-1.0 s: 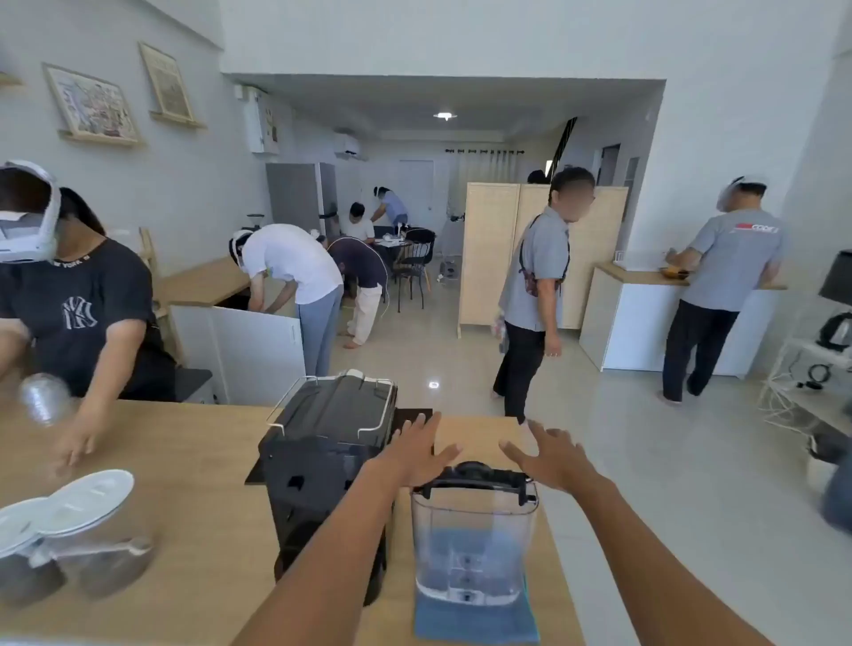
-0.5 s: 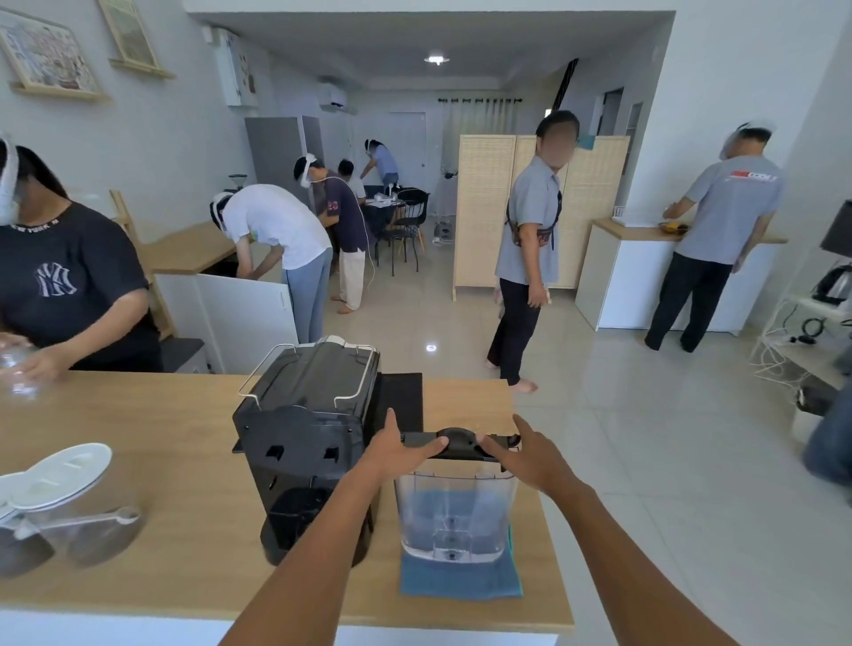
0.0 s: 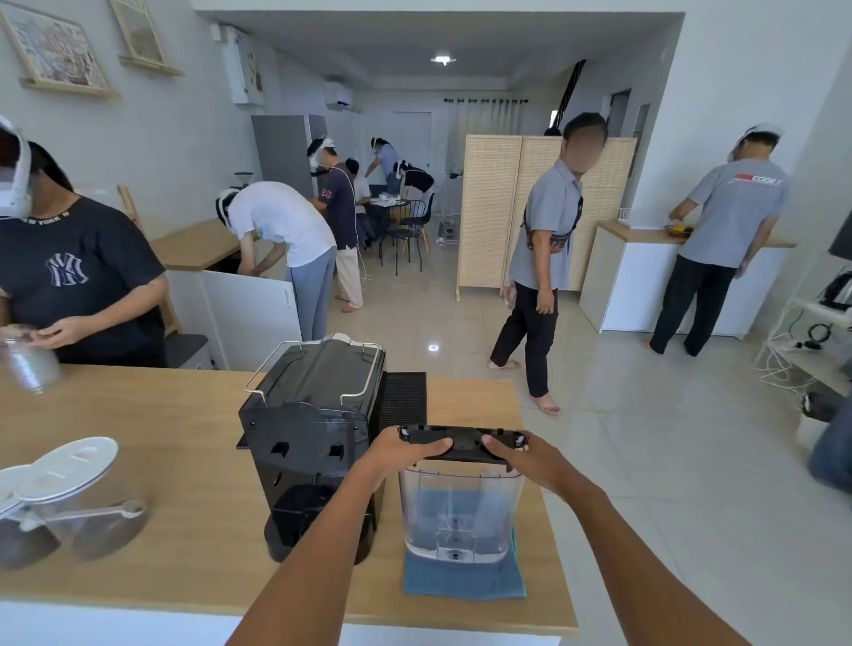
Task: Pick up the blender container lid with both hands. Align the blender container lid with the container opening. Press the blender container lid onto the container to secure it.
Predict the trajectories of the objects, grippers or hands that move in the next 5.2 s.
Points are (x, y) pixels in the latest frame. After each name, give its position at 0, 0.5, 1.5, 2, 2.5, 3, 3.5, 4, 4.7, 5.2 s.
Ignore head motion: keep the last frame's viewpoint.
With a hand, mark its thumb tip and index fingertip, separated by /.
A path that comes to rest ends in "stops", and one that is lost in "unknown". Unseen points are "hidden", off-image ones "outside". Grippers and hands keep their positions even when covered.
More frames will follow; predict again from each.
clear water tank with black hinged lid: (459, 495) (459, 492) (458, 498) (459, 499) (450, 502) (360, 499) (278, 470) (271, 465) (279, 472) (284, 477)
left hand: (452, 443)/(433, 442) (453, 430)/(423, 394) (451, 461)/(421, 412) (441, 486)/(424, 424) (428, 488)/(409, 425) (337, 485)/(310, 421) (262, 448)/(239, 389) (261, 443)/(243, 390) (264, 461)/(245, 403) (264, 471)/(229, 406)
right hand: (481, 433)/(493, 438) (479, 426)/(509, 394) (484, 455)/(504, 414) (473, 489)/(496, 427) (466, 487)/(489, 426) (376, 481)/(410, 415) (303, 450)/(351, 389) (290, 444)/(340, 389) (296, 459)/(345, 405) (309, 468)/(363, 415)

